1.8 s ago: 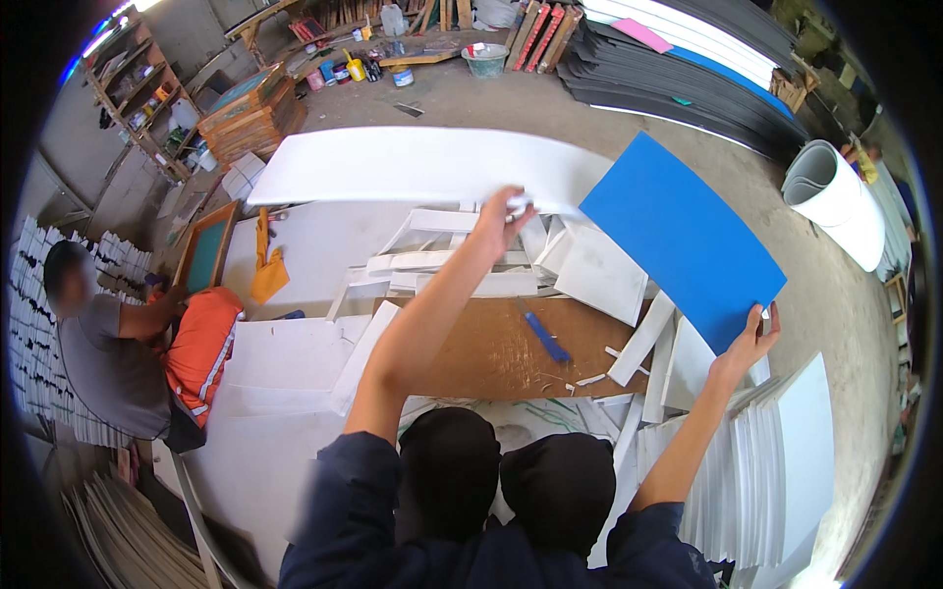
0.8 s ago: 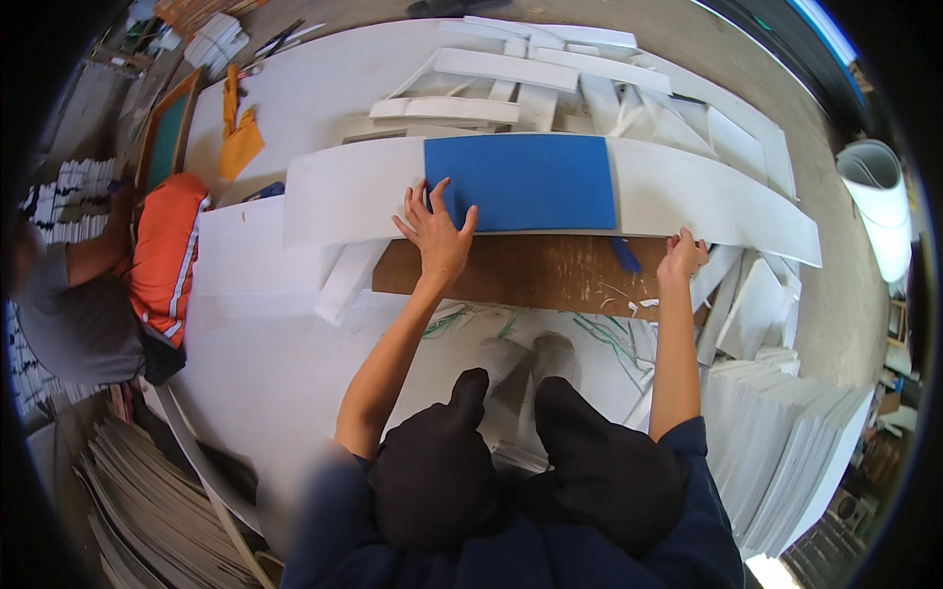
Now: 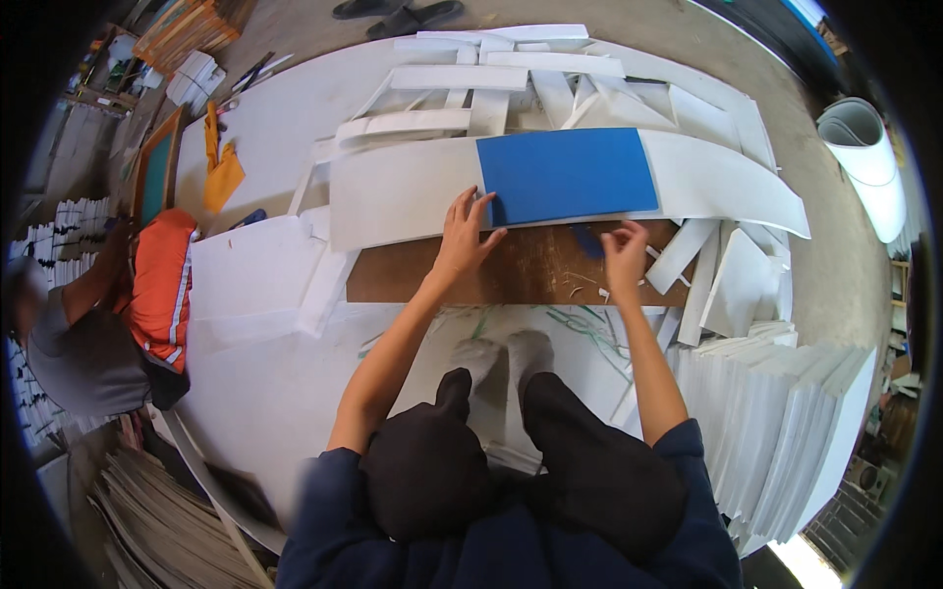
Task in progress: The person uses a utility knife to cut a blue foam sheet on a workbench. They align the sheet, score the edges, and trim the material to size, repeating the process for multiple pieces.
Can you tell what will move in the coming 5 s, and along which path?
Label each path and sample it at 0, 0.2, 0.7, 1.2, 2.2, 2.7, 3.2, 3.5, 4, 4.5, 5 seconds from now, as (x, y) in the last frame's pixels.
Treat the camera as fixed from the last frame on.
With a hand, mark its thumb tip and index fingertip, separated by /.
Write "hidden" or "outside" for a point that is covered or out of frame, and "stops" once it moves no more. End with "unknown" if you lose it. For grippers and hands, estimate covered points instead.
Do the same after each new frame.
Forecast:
blue rectangular foam sheet: (567, 175) (567, 176) (571, 174) (569, 213) (502, 208) (492, 211) (472, 212) (476, 213) (475, 216) (459, 217) (453, 234)
long white foam strip: (663, 174) (659, 173) (478, 182) (660, 193) (618, 190) (605, 187) (616, 194) (620, 190) (628, 194) (633, 189) (635, 206)
blue utility knife: (586, 241) (586, 232) (652, 271) stops
left hand: (502, 233)/(488, 194) (471, 220)/(457, 191) (356, 202)/(328, 194) (419, 236)/(411, 226) (392, 178)/(388, 181) (396, 241)/(387, 220) (403, 244)/(391, 215) (403, 243)/(391, 215) (393, 248)/(383, 221) (527, 258)/(525, 193) (514, 276)/(513, 213)
right hand: (600, 238)/(622, 222) (589, 242)/(603, 218) (644, 176)/(673, 160) (613, 217)/(650, 190) (550, 216)/(582, 179) (538, 213)/(570, 174) (530, 214)/(564, 175) (535, 211)/(567, 174) (563, 201)/(577, 174) (559, 193)/(572, 166) (552, 189)/(552, 166)

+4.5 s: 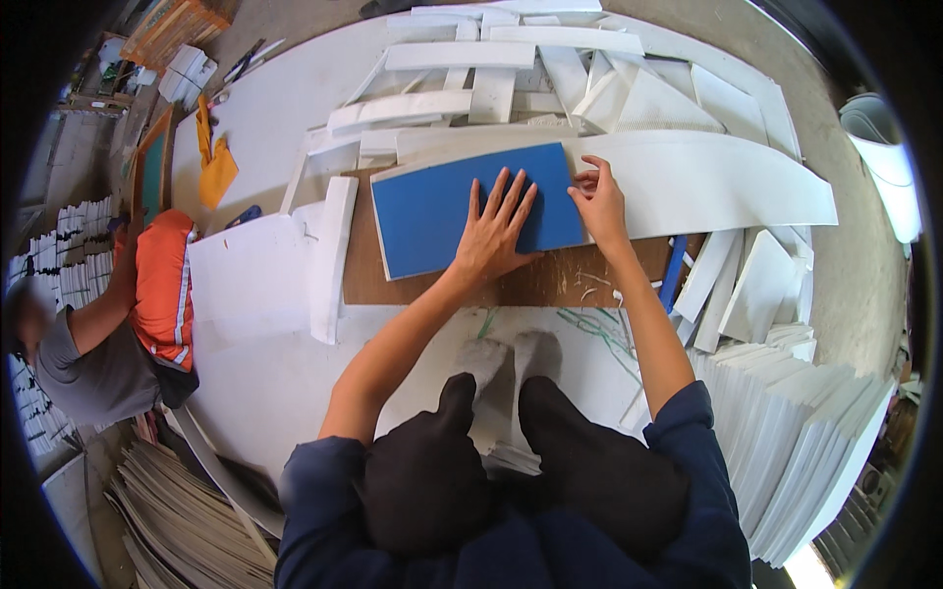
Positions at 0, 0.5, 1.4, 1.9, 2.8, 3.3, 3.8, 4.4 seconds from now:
blue rectangular foam sheet: (464, 211) (457, 229) (439, 219) (454, 219) hidden hidden (448, 222) (448, 224)
long white foam strip: (656, 180) (657, 199) (669, 182) (660, 172) (693, 215) stops
blue utility knife: (673, 269) (673, 269) (673, 298) (734, 215) (602, 228) (600, 224) (572, 199) (555, 179)
left hand: (538, 255)/(536, 186) (524, 274)/(522, 207) (532, 226)/(515, 177) (547, 222)/(535, 182) unknown
right hand: (574, 184)/(589, 154) (567, 179)/(566, 154) (670, 280)/(669, 277) (704, 203)/(718, 210) (603, 229)/(590, 230) (601, 225)/(591, 250) (570, 213)/(578, 219) (547, 202)/(561, 190)

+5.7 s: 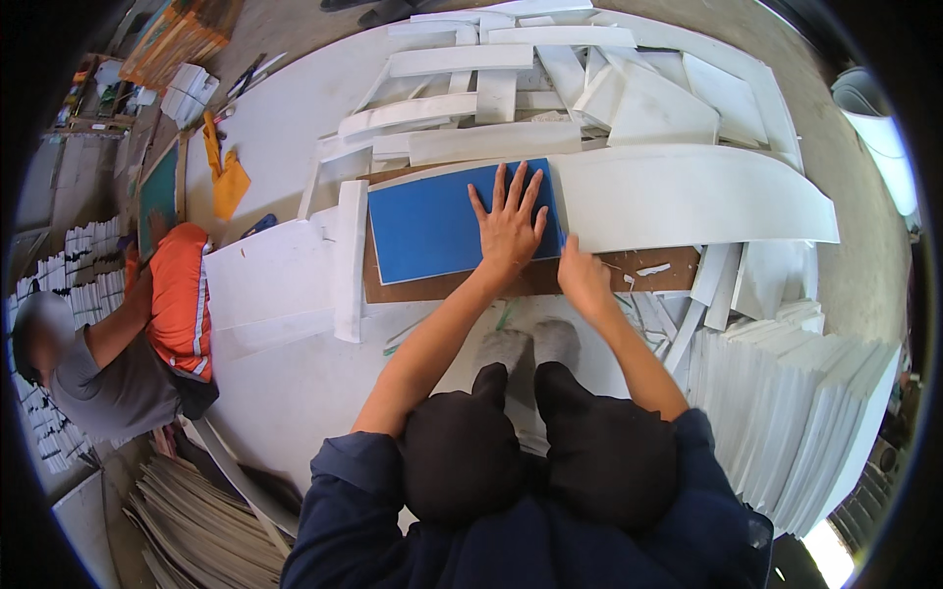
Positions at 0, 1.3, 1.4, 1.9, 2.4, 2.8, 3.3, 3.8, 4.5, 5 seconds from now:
blue utility knife: (566, 243) (568, 216) (568, 242) (578, 294) (567, 210) (566, 233) (575, 286) (566, 207) (573, 266) (575, 282)
right hand: (562, 250)/(571, 247) (551, 183)/(562, 183) (556, 217)/(565, 216) (571, 283)/(582, 281) (548, 175)/(559, 174) (554, 215)/(564, 211) (572, 280)/(580, 278) (550, 175)/(560, 176) (563, 245)/(569, 241) (574, 282)/(584, 279)

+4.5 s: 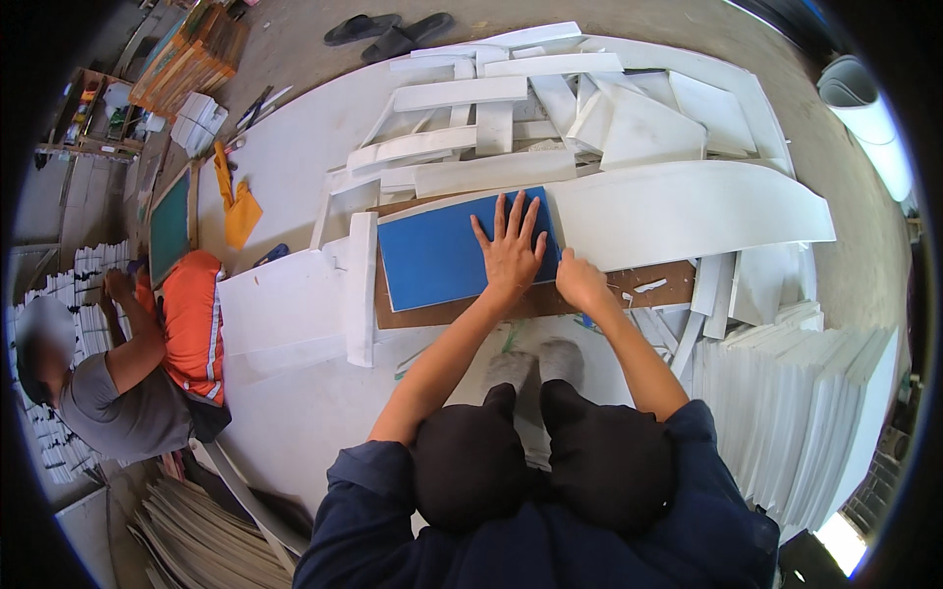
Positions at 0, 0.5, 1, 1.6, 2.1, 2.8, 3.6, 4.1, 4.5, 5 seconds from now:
blue rectangular foam sheet: (463, 247) (460, 248) (462, 254) (465, 256) (466, 254) (453, 228) (439, 217) (443, 218) (445, 215) (444, 232)
blue utility knife: (575, 287) (576, 302) (560, 227) (569, 254) (577, 298) (616, 203) (596, 218) (571, 219) (566, 212) (564, 211)
left hand: (543, 236)/(535, 201) (540, 225)/(519, 186) (537, 211)/(517, 188) (534, 209)/(518, 189) (533, 207)/(515, 189) (543, 188)/(524, 169) (547, 213)/(526, 186) (551, 211)/(528, 184) (550, 202)/(527, 179) (543, 199)/(522, 184)
right hand: (564, 268)/(570, 264) (576, 303)/(585, 299) (548, 211)/(557, 209) (557, 232)/(563, 229) (571, 303)/(578, 303) (612, 209)/(614, 208) (601, 236)/(598, 213) (579, 251)/(587, 219) (572, 255)/(580, 224) (568, 239)/(578, 219)

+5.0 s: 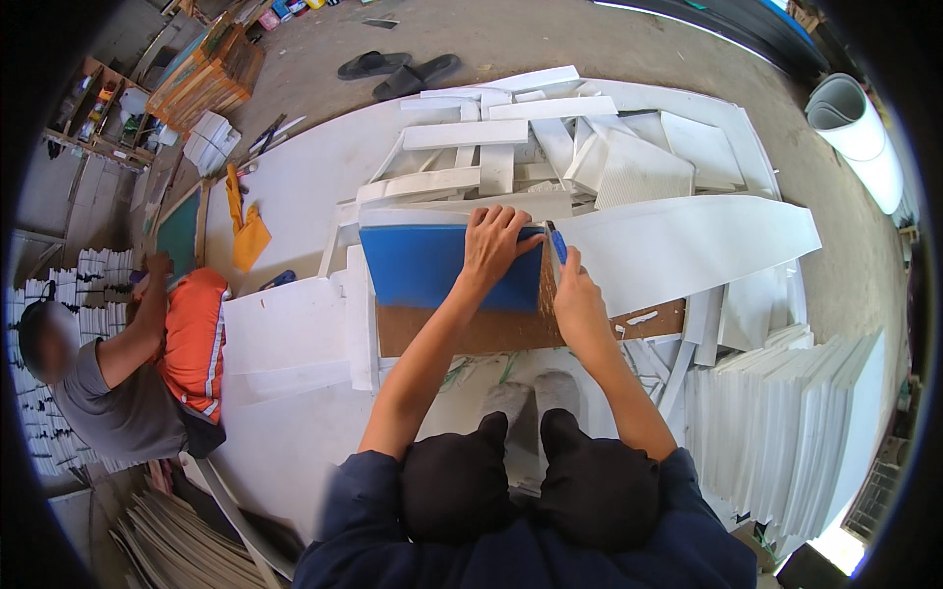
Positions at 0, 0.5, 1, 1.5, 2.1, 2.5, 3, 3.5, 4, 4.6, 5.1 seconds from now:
blue rectangular foam sheet: (448, 267) (448, 308) (448, 310) (449, 309) (450, 314) (451, 315) (451, 317) (446, 318) (447, 316) (441, 301) (440, 303)
blue utility knife: (560, 247) (541, 262) (535, 261) (535, 266) (534, 272) (533, 274) (533, 278) (533, 286) (534, 287) (528, 258) (525, 260)
white rectangular foam piece: (445, 218) (440, 262) (440, 265) (440, 266) (441, 270) (441, 272) (441, 272) (438, 276) (438, 271) (428, 255) (428, 257)
left hand: (541, 236)/(522, 223) (526, 243)/(511, 240) (521, 245)/(506, 245) (519, 245)/(504, 245) (519, 250)/(503, 251) (519, 252)/(504, 253) (519, 254)/(504, 256) (516, 254)/(501, 257) (516, 257)/(502, 257) (505, 229)/(494, 232) (504, 232)/(493, 237)
right hand: (564, 274)/(573, 255) (545, 283)/(556, 264) (538, 286)/(546, 255) (541, 281)/(546, 257) (536, 292)/(546, 271) (535, 292)/(544, 273) (537, 299)/(543, 281) (536, 303)/(544, 287) (537, 310)/(545, 292) (534, 282)/(541, 271) (529, 282)/(535, 273)

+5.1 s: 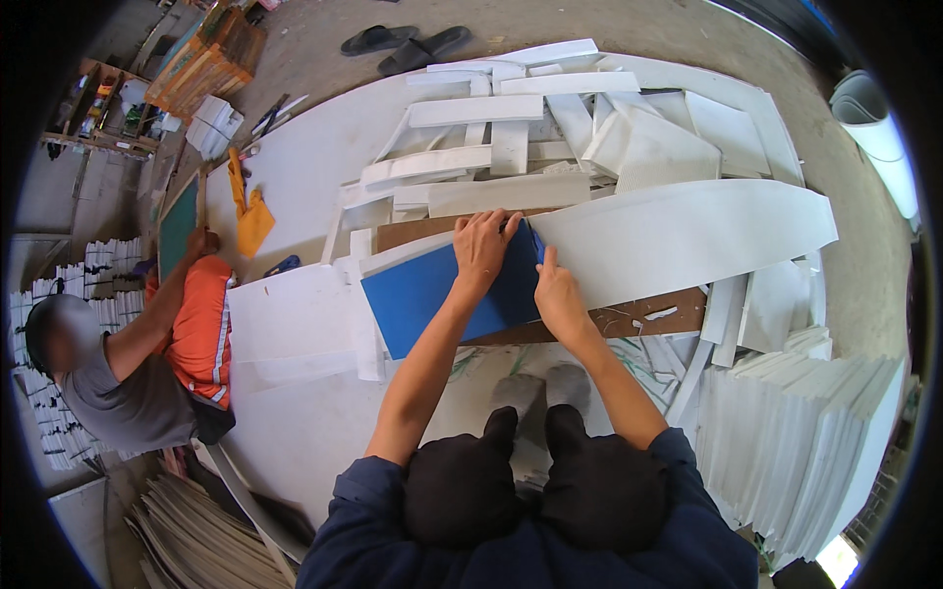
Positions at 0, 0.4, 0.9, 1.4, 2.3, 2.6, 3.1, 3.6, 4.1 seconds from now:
blue rectangular foam sheet: (446, 292) (444, 299) (447, 298) (455, 307) (484, 278) (481, 271) (480, 277) (486, 272) (511, 265)
long white foam strip: (688, 236) (688, 236) (688, 236) (688, 222) (685, 154) stops
blue utility knife: (538, 247) (535, 263) (561, 261) (640, 250) (599, 246) (604, 251) (600, 252) (556, 198) (599, 231)
white rectangular foam piece: (435, 241) (434, 251) (432, 248) (444, 254) (466, 230) (466, 230) (466, 230) (473, 217) (455, 217)
left hand: (515, 217)/(503, 221) (512, 226)/(499, 229) (514, 224)/(500, 226) (530, 238)/(516, 239) (421, 288)/(390, 272) (420, 270)/(388, 247) (423, 282)/(389, 260) (444, 317)/(408, 306) (489, 261)/(449, 237)
right hand: (542, 271)/(549, 261) (539, 282)/(546, 274) (565, 281)/(573, 273) (618, 262)/(632, 259) (574, 261)/(588, 260) (575, 266)/(591, 263) (571, 268)/(589, 263) (541, 224)/(555, 211) (570, 251)/(585, 244)

